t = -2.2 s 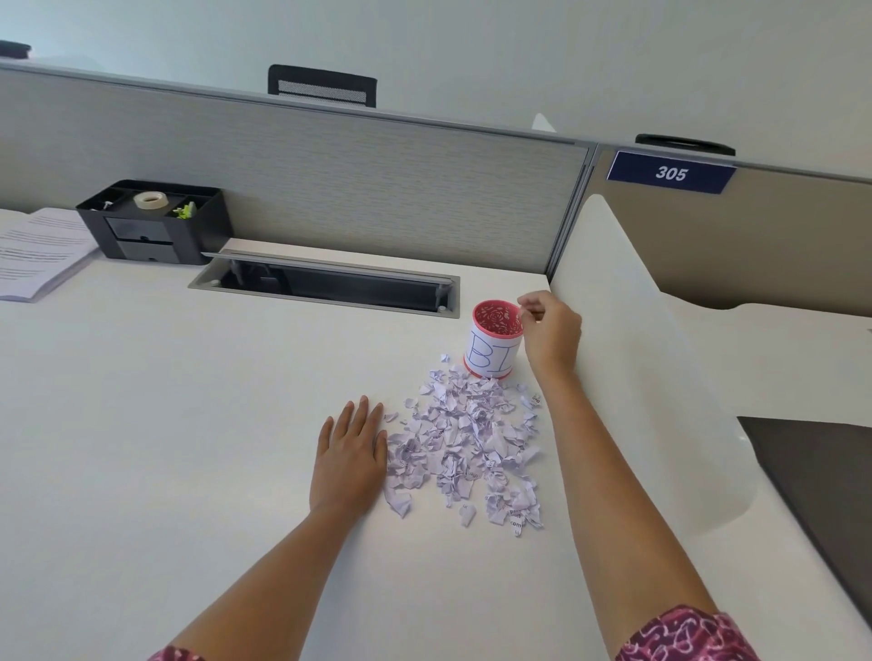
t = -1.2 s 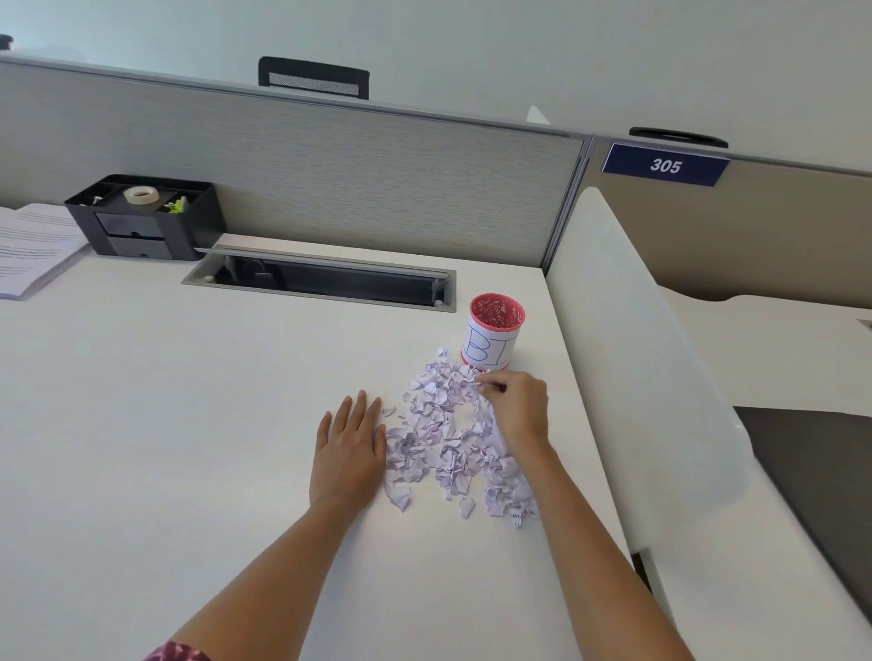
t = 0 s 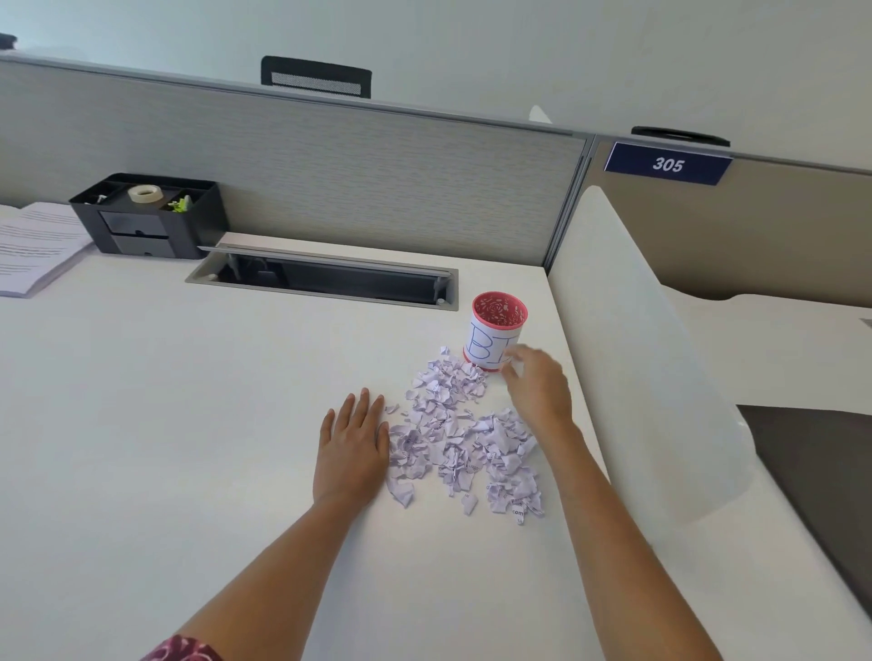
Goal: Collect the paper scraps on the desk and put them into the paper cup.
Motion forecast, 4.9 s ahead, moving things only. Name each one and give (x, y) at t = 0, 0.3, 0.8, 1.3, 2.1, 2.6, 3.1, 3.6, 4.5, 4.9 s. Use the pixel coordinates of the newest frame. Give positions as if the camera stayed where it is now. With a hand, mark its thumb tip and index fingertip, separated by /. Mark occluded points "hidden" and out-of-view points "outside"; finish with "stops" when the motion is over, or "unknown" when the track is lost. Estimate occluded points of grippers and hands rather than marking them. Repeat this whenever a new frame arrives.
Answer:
white paper scraps: (459, 439) (448, 438) (457, 441) (456, 439) (437, 440) (444, 439) (458, 444) (458, 444) (452, 447) (468, 447)
left hand: (381, 421)/(377, 390) (378, 421)/(376, 391) (379, 422)/(376, 391) (381, 426)/(377, 392) (380, 424)/(376, 391) (380, 426)/(377, 390) (380, 426)/(378, 390) (384, 416)/(385, 393) (412, 460)/(419, 452) (427, 402)/(433, 393)
right hand: (502, 369)/(504, 356) (481, 440)/(485, 410) (491, 383)/(492, 373) (495, 298)/(494, 293) (439, 410)/(436, 378) (453, 383)/(449, 376) (498, 308)/(496, 301) (511, 330)/(500, 322) (483, 447)/(482, 449) (497, 355)/(494, 345)

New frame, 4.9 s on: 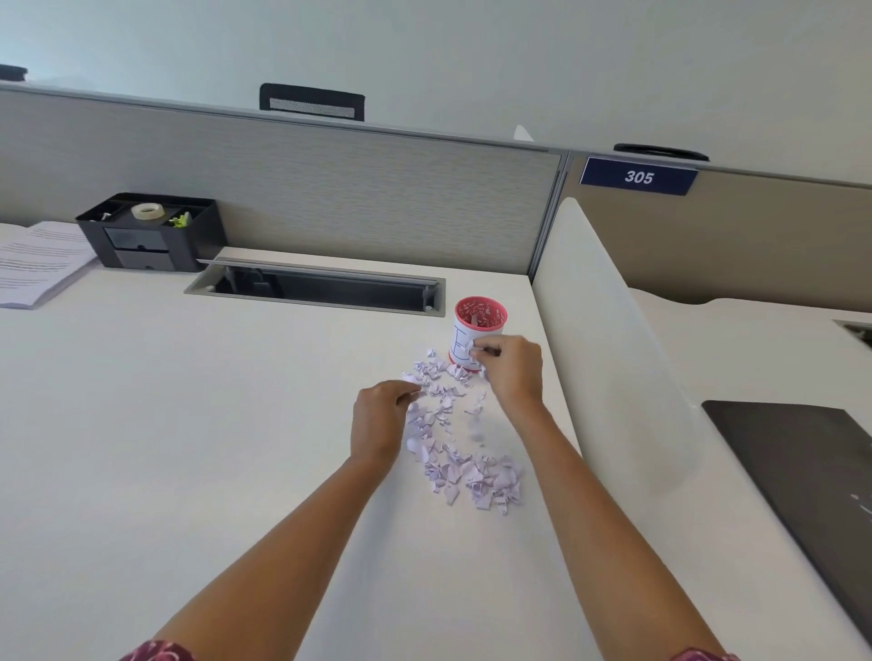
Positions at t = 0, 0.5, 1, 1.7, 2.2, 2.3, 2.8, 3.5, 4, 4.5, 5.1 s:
white paper scraps: (447, 436) (447, 430) (447, 430) (447, 430) (447, 430) (436, 437) (418, 414) (416, 405) (423, 409) (427, 413) (429, 416)
left hand: (411, 397)/(417, 389) (445, 319)/(441, 315) (484, 303)/(483, 299) (374, 387)/(376, 378) (340, 427)/(349, 405) (338, 431)/(348, 405) (340, 428)/(349, 404) (344, 426)/(347, 400) (360, 426)/(349, 397) (342, 425)/(348, 401) (342, 424)/(348, 401)
right hand: (476, 352)/(474, 344) (476, 309)/(475, 308) (517, 287)/(503, 284) (504, 385)/(502, 380) (485, 414)/(495, 397) (477, 449)/(501, 419) (401, 436)/(422, 400) (420, 438)/(432, 409) (464, 438)/(445, 428) (460, 398)/(453, 387) (486, 308)/(482, 300)

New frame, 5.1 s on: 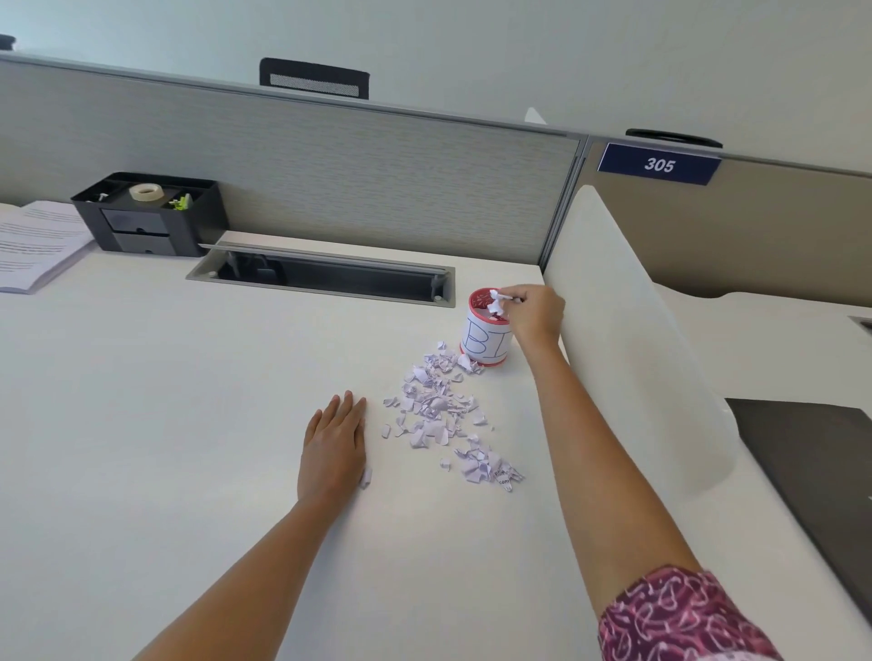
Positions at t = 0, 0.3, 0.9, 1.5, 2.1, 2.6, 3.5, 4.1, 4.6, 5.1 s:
white paper scraps: (441, 412) (441, 412) (436, 411) (437, 403) (429, 393) (430, 396) (431, 395) (419, 403) stops
left hand: (352, 419)/(357, 395) (351, 420)/(357, 395) (340, 423)/(356, 398) (334, 425)/(356, 395) (363, 418)/(360, 389) stops
right hand: (502, 302)/(497, 293) (496, 302)/(493, 292) (373, 475)/(361, 464) (449, 452)/(499, 419) (431, 422)/(450, 385) (458, 424)/(449, 420) (516, 286)/(503, 280) (428, 349)/(431, 341) (453, 371)/(454, 365) (444, 400)/(451, 375)

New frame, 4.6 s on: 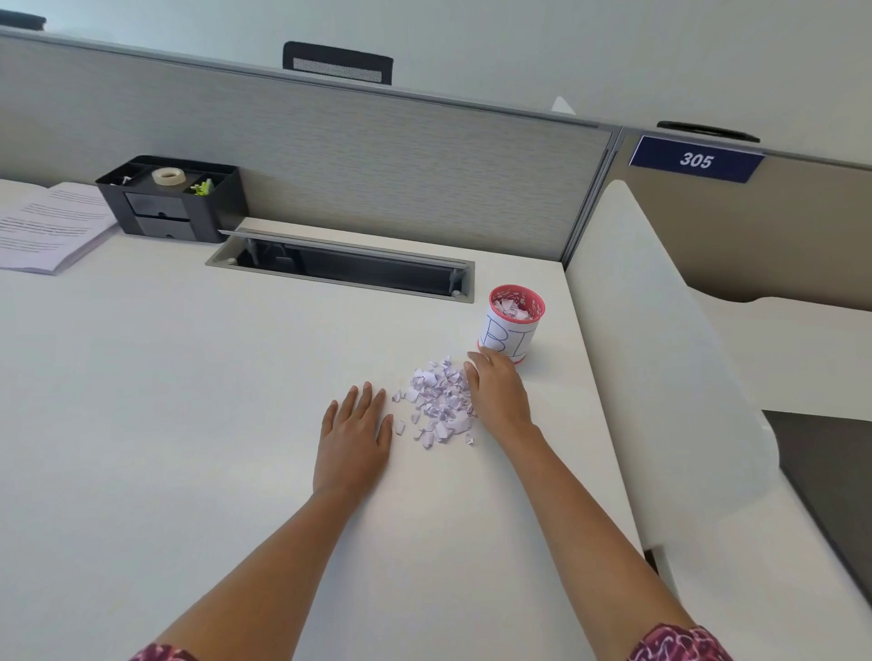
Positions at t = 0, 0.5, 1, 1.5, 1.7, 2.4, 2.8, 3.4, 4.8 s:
right hand: (471, 369)/(472, 363) (460, 399)/(469, 373) (479, 415)/(474, 413) (524, 293)/(522, 285) (524, 290)/(514, 285) (496, 286)/(506, 308) (497, 312)/(501, 309) (399, 421)/(445, 378) (525, 301)/(519, 294)

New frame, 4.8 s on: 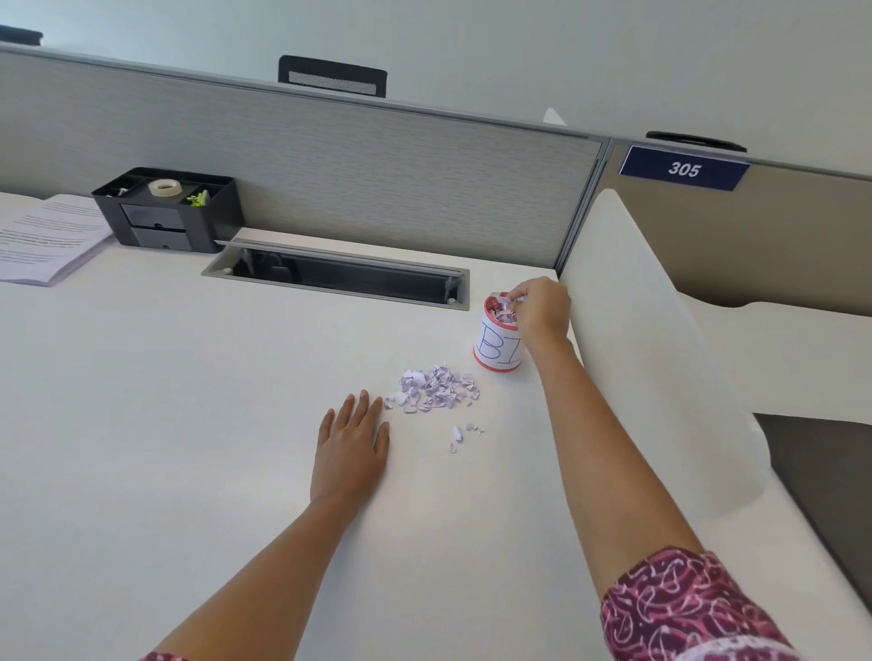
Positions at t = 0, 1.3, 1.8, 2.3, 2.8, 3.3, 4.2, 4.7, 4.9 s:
white paper scraps: (435, 390) (419, 387) (423, 389) (423, 390) (423, 390) (422, 388) (412, 391) stops
right hand: (519, 307)/(513, 300) (439, 391)/(448, 359) (468, 407)/(454, 397) (510, 310)/(507, 300) (543, 294)/(523, 282) (438, 432)/(474, 399) (441, 413)/(430, 405) (499, 310)/(500, 304) (518, 293)/(520, 295)

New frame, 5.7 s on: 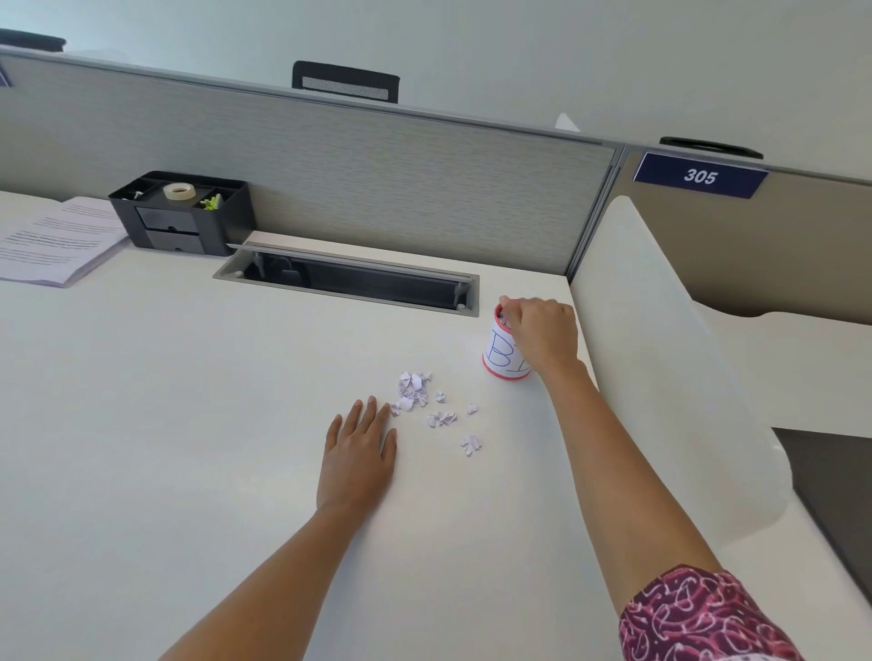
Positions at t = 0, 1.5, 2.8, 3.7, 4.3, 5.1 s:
white paper scraps: (425, 402) (451, 397) (466, 415) (434, 385) (448, 440) (522, 309)
right hand: (513, 299)/(518, 312) (465, 393)/(448, 390) (509, 316)/(514, 299) (438, 397)/(436, 368) (454, 457)/(442, 448) (541, 300)/(524, 296)

